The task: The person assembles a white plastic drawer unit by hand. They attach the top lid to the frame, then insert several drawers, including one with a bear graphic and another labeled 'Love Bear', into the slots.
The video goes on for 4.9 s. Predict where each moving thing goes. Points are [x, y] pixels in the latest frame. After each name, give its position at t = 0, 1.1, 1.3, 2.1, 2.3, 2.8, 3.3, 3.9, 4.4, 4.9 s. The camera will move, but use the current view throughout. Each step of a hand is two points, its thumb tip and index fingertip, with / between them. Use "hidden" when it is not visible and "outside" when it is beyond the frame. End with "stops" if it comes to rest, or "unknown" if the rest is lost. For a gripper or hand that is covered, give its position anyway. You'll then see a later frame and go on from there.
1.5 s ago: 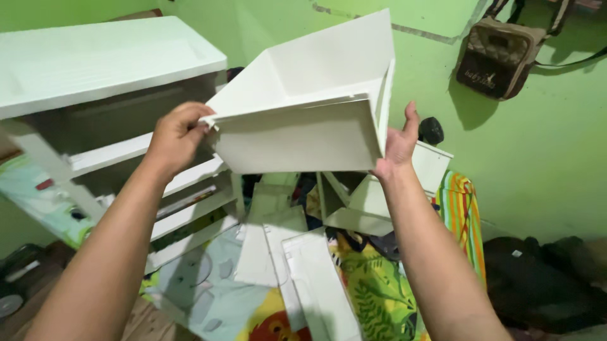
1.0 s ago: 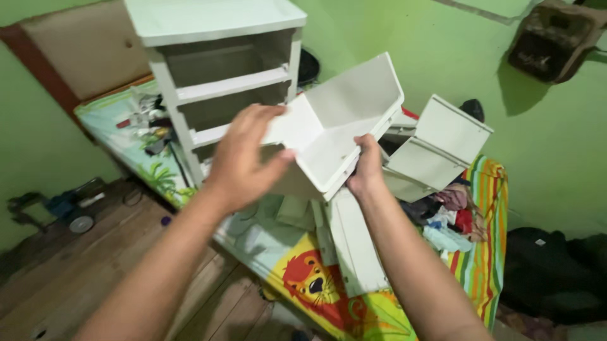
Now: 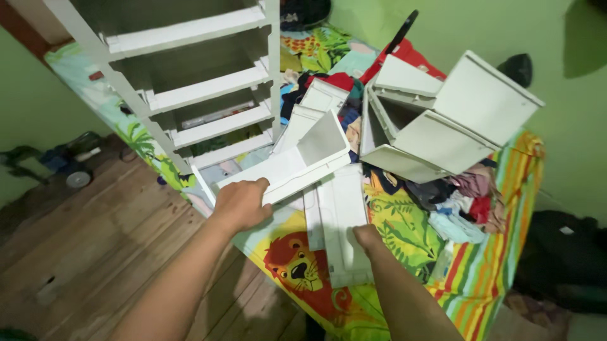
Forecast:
white plastic drawer body: [280, 170] [267, 162] [265, 163] [271, 196] [263, 198] [279, 191] [287, 192] [290, 195] stops
drawer front with bear face and flowers: [344, 225] [291, 186] [297, 183] [302, 171] [284, 173] [265, 173] [267, 172] [290, 173] [295, 180] [293, 178]
left hand: [269, 208]/[264, 190] [259, 181]/[254, 181] [260, 184]/[254, 176] [245, 207]/[246, 188] [241, 204]/[224, 180] [241, 201]/[222, 179] [232, 185]/[217, 179] [226, 174]/[221, 173] [232, 179]/[233, 179] [238, 167]/[237, 170]
right hand: [355, 228]/[361, 232] [306, 170]/[307, 145] [312, 160]/[310, 131] [315, 130]/[316, 142] [295, 132]/[298, 144] [271, 136]/[283, 143] [273, 140]/[283, 137] [355, 161]/[356, 157] [361, 164]/[364, 165] [357, 157]/[360, 167]

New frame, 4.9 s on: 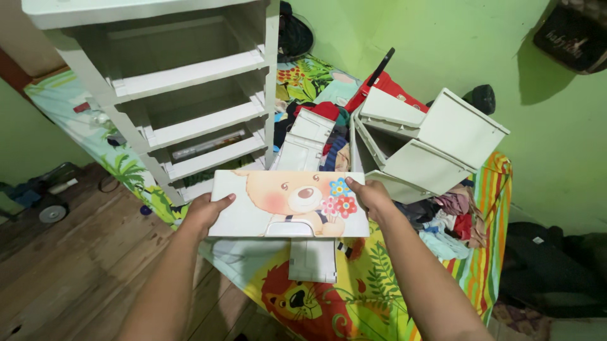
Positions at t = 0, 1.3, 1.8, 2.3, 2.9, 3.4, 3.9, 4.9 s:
white plastic drawer body: [288, 223] [265, 212] [262, 202] [241, 196] [251, 175] [263, 184] [260, 166] [267, 173]
drawer front with bear face and flowers: [288, 204] [256, 186] [242, 172] [217, 161] [200, 79] [213, 86] [213, 86] [228, 78]
left hand: [233, 197]/[231, 200] [264, 212]/[272, 170] [257, 201]/[253, 157] [224, 201]/[208, 156] [220, 128]/[189, 84] [228, 127]/[203, 92] [176, 167]/[143, 125] [150, 127]/[120, 99]
right hand: [348, 179]/[350, 188] [323, 159]/[320, 168] [295, 195]/[303, 166] [257, 183]/[263, 125] [232, 129]/[258, 71] [243, 132]/[267, 79] [279, 92]/[299, 76] [321, 95]/[307, 96]

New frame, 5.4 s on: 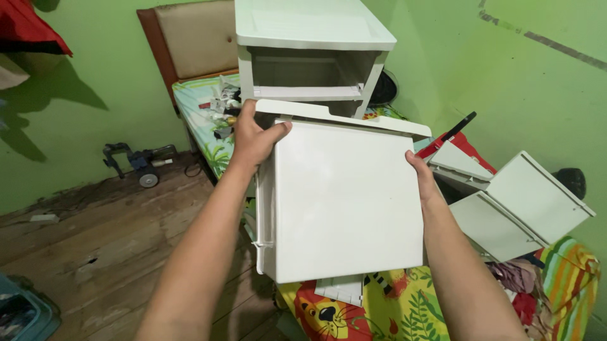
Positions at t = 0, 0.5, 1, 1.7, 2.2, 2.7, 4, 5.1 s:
white plastic drawer body: [343, 199] [344, 198] [345, 199] [337, 183] [317, 150] [332, 164] [311, 127] [331, 169]
drawer front with bear face and flowers: [341, 117] [342, 118] [340, 118] [336, 131] [317, 188] [323, 202] [318, 173] [319, 221]
left hand: [287, 124]/[270, 105] [293, 125]/[280, 103] [289, 129]/[277, 112] [237, 138]/[255, 138] [245, 175]/[249, 155] [248, 192]/[249, 173] [250, 177]/[247, 153] [248, 224]/[246, 208]
right hand: [408, 155]/[389, 155] [407, 156]/[390, 156] [407, 152]/[385, 152] [454, 168]/[404, 141] [396, 176]/[388, 172] [401, 182]/[395, 176] [381, 163]/[377, 150] [401, 194]/[394, 193]

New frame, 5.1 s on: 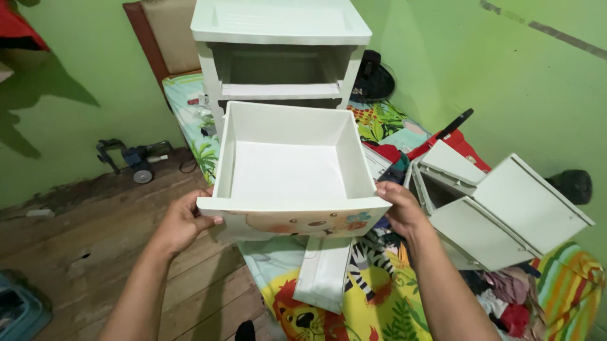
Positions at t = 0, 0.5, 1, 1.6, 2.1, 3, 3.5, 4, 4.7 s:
white plastic drawer body: [289, 166] [306, 228] [332, 272] outside outside stops
drawer front with bear face and flowers: [294, 219] [311, 280] [324, 320] outside outside stops
white plastic drawer body: [512, 199] [512, 199] [512, 199] [512, 199] [512, 199] [508, 188] [472, 154] [462, 171] [475, 178]
drawer front with bear ears and antennae: [324, 270] [324, 270] [324, 270] [324, 270] [324, 270] [324, 270] [324, 270] [324, 270] [361, 201]
left hand: [220, 221]/[218, 205] [241, 246]/[239, 231] [269, 266]/[274, 248] [372, 327]/[383, 313] [371, 292]/[371, 274] [463, 206]/[465, 167] [417, 181]/[431, 170] [316, 245]/[318, 226] [336, 214]/[337, 211]
right hand: [381, 191]/[375, 189] [387, 256]/[382, 251] [405, 338]/[406, 336] outside outside [485, 191]/[521, 165] [495, 224]/[561, 181] [447, 221]/[471, 214] [455, 217]/[484, 208]

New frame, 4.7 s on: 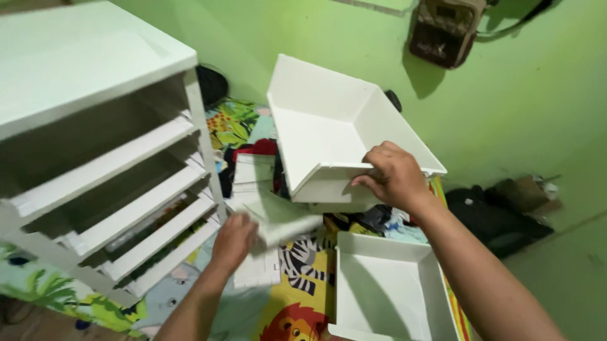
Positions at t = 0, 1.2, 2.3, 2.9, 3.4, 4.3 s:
white plastic drawer body: [341, 137] [361, 128] [322, 157] [315, 169] [314, 175] [330, 198]
drawer front with bear ears and antennae: [275, 216] [209, 112] [234, 172] [213, 195] [228, 190] [238, 199]
left hand: [255, 236]/[254, 231] [110, 88]/[129, 73] [218, 119]/[235, 118] [226, 124]/[249, 123] [210, 149]/[231, 146] [229, 128]/[240, 130]
right hand: [354, 182]/[368, 164] [382, 172]/[400, 162] [349, 232]/[353, 228] [330, 266]/[329, 263] [327, 249]/[333, 242] [324, 203]/[335, 168]

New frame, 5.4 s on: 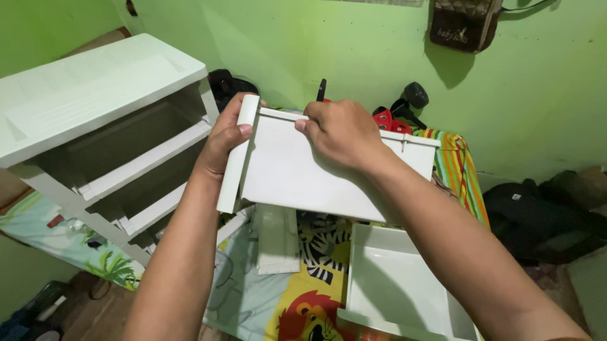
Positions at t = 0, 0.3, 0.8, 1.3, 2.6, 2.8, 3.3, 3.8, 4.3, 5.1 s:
white plastic drawer body: [337, 169] [342, 167] [348, 159] [365, 174] [324, 180] [329, 179] [324, 183] [316, 183] [328, 210] [280, 181]
drawer front with bear ears and antennae: [238, 154] [247, 154] [267, 150] [285, 142] [304, 85] [316, 85] [314, 95] [317, 140] [332, 172] [295, 240]
left hand: [246, 130]/[261, 105] [253, 129]/[266, 100] [278, 122]/[285, 98] [262, 101]/[289, 91] [228, 150]/[207, 115] [232, 146]/[213, 115] [219, 131]/[199, 108] [188, 148]/[219, 137] [209, 145]/[231, 138] [205, 228]/[197, 196]
right hand: [299, 122]/[312, 128] [305, 118]/[318, 125] [301, 112]/[309, 109] [312, 91]/[309, 72] [405, 70]/[390, 61] [408, 74]/[392, 69] [414, 78]/[397, 82] [471, 79]/[416, 92] [464, 97]/[435, 119] [354, 178]/[347, 145]

